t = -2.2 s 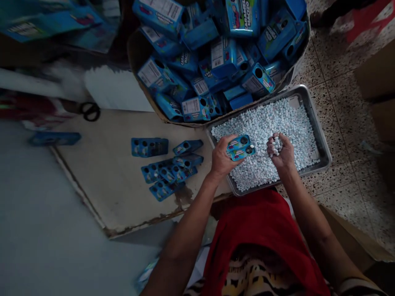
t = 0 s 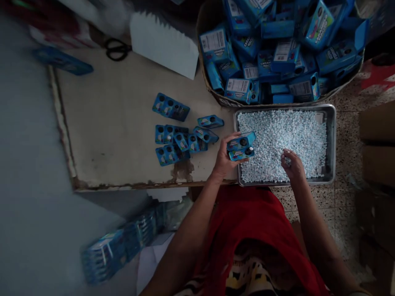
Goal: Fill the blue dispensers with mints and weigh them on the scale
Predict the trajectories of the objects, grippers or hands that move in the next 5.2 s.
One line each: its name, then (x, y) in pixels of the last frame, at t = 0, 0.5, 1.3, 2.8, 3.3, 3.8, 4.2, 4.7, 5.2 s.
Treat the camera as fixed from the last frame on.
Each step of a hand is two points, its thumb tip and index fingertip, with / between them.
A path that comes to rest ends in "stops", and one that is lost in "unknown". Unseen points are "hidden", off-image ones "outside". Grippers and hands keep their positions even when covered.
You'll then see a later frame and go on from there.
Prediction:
pair of blue mint dispensers: (241, 146) (224, 150) (203, 154) stops
blue mint dispenser: (239, 90) (239, 90) (241, 87) (271, 114) (261, 135) (270, 140) (266, 142) (244, 130) (255, 136)
blue mint dispenser: (305, 87) (305, 87) (311, 88) (284, 114) (261, 146) (267, 152) (269, 155) (247, 140) (255, 143)
right hand: (283, 152)/(285, 151) (279, 149)/(280, 149) (314, 100)/(320, 91) (285, 120)/(287, 115) (263, 140)/(268, 129) (270, 137)/(270, 143) (269, 166)/(274, 139) (267, 129)/(265, 125) (268, 133)/(268, 132)

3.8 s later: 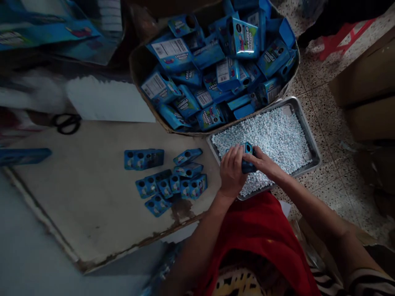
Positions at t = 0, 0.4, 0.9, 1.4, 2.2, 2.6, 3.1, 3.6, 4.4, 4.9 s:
blue mint dispenser: (247, 152) (243, 156) (222, 149) (236, 149) (248, 148) (253, 148) (251, 145) (256, 143) (252, 143) (234, 143)
blue mint dispenser: (248, 164) (251, 166) (228, 157) (239, 155) (252, 156) (257, 156) (255, 154) (259, 151) (256, 151) (239, 151)
left hand: (249, 164)/(245, 148) (257, 174)/(241, 158) (231, 164)/(218, 153) (239, 162)/(235, 148) (258, 160)/(248, 140) (259, 160)/(251, 143) (256, 157)/(248, 141) (261, 155)/(253, 140) (261, 154)/(251, 138) (247, 155)/(230, 141)
right hand: (243, 152)/(248, 154) (253, 179)/(251, 148) (242, 140)/(240, 137) (246, 142)/(247, 140) (278, 132)/(269, 135) (278, 132)/(271, 135) (282, 130)/(275, 128) (293, 127)/(280, 137) (293, 131)/(274, 137) (254, 157)/(254, 150)

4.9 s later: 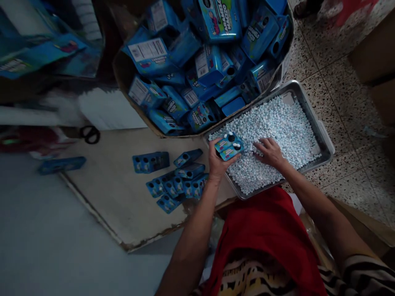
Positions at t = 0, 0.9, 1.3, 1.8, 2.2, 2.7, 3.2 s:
blue mint dispenser: (225, 143) (230, 148) (230, 152) (228, 151) (234, 150) (238, 150) (225, 150)
blue mint dispenser: (231, 151) (234, 157) (235, 160) (233, 158) (238, 159) (241, 157) (231, 157)
left hand: (241, 155)/(222, 141) (242, 158)/(229, 142) (241, 164)/(228, 147) (237, 162)/(225, 147) (244, 160)/(231, 145) (241, 161)/(235, 143) (232, 160)/(221, 146)
right hand: (252, 155)/(252, 148) (242, 143)/(230, 150) (260, 134)/(268, 124) (256, 136)/(257, 143) (246, 143)/(241, 153) (259, 137)/(245, 145) (249, 150)/(251, 143)

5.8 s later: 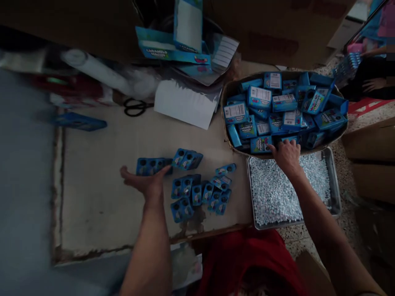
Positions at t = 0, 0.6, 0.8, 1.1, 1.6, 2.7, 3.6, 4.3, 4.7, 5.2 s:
blue mint dispenser: (236, 113) (238, 115) (237, 114) (266, 152) (267, 179) (252, 173) (274, 186) (279, 183) (277, 180) (267, 186)
blue mint dispenser: (262, 145) (262, 144) (270, 143) (272, 173) (267, 188) (252, 179) (275, 192) (277, 188) (277, 187) (270, 193)
left hand: (168, 159)/(135, 159) (241, 128)/(238, 103) (241, 129)/(240, 106) (262, 155)/(263, 145) (275, 193)/(260, 174) (255, 186)/(248, 170) (273, 197)/(271, 182) (283, 193)/(279, 176) (282, 192)/(277, 176) (273, 196)/(265, 180)
right hand: (270, 145)/(276, 149) (266, 147)/(267, 149) (272, 150)/(272, 150) (280, 173)/(282, 166) (283, 185)/(286, 179) (252, 198)/(247, 193) (308, 183)/(307, 175) (310, 183)/(299, 183) (318, 185)/(301, 177) (266, 171)/(264, 171)

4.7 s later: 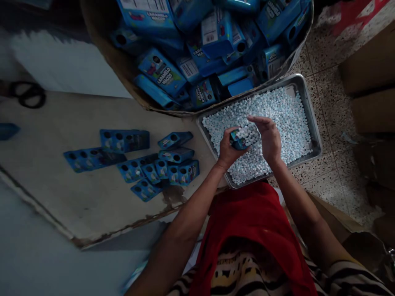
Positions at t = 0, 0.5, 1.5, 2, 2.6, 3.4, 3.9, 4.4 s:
blue mint dispenser: (238, 135) (229, 145) (238, 136) (243, 132) (230, 143) (234, 138) (234, 137) (230, 140)
blue mint dispenser: (241, 143) (234, 152) (242, 142) (245, 138) (232, 150) (236, 146) (238, 144) (234, 150)
left hand: (249, 147)/(237, 130) (239, 154)/(226, 140) (244, 147)/(236, 130) (253, 142)/(243, 123) (227, 152)/(228, 137) (243, 148)/(236, 129) (243, 150)/(232, 131) (243, 155)/(221, 129)
right hand: (272, 125)/(252, 122) (227, 129)/(226, 130) (253, 116)/(247, 123) (263, 112)/(249, 116) (267, 158)/(276, 149) (258, 142)/(247, 137) (266, 127)/(267, 124) (252, 121)/(256, 128)

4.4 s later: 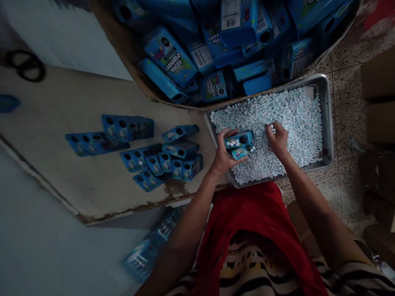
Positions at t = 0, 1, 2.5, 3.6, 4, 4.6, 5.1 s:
blue mint dispenser: (238, 140) (247, 133) (197, 136) (179, 132) stops
blue mint dispenser: (241, 152) (248, 143) (243, 149) (223, 155) (214, 146) (235, 143) (247, 141)
left hand: (251, 158)/(231, 129) (249, 140)/(246, 126) (197, 145)/(188, 131) (208, 160)/(201, 136) (217, 151)/(213, 142) (235, 149)/(234, 138) (245, 147)/(248, 137)
right hand: (265, 123)/(267, 130) (286, 114)/(273, 126) (247, 155)/(246, 146) (226, 160)/(222, 150) (250, 126)/(250, 114) (268, 123)/(265, 130) (276, 125)/(269, 135)

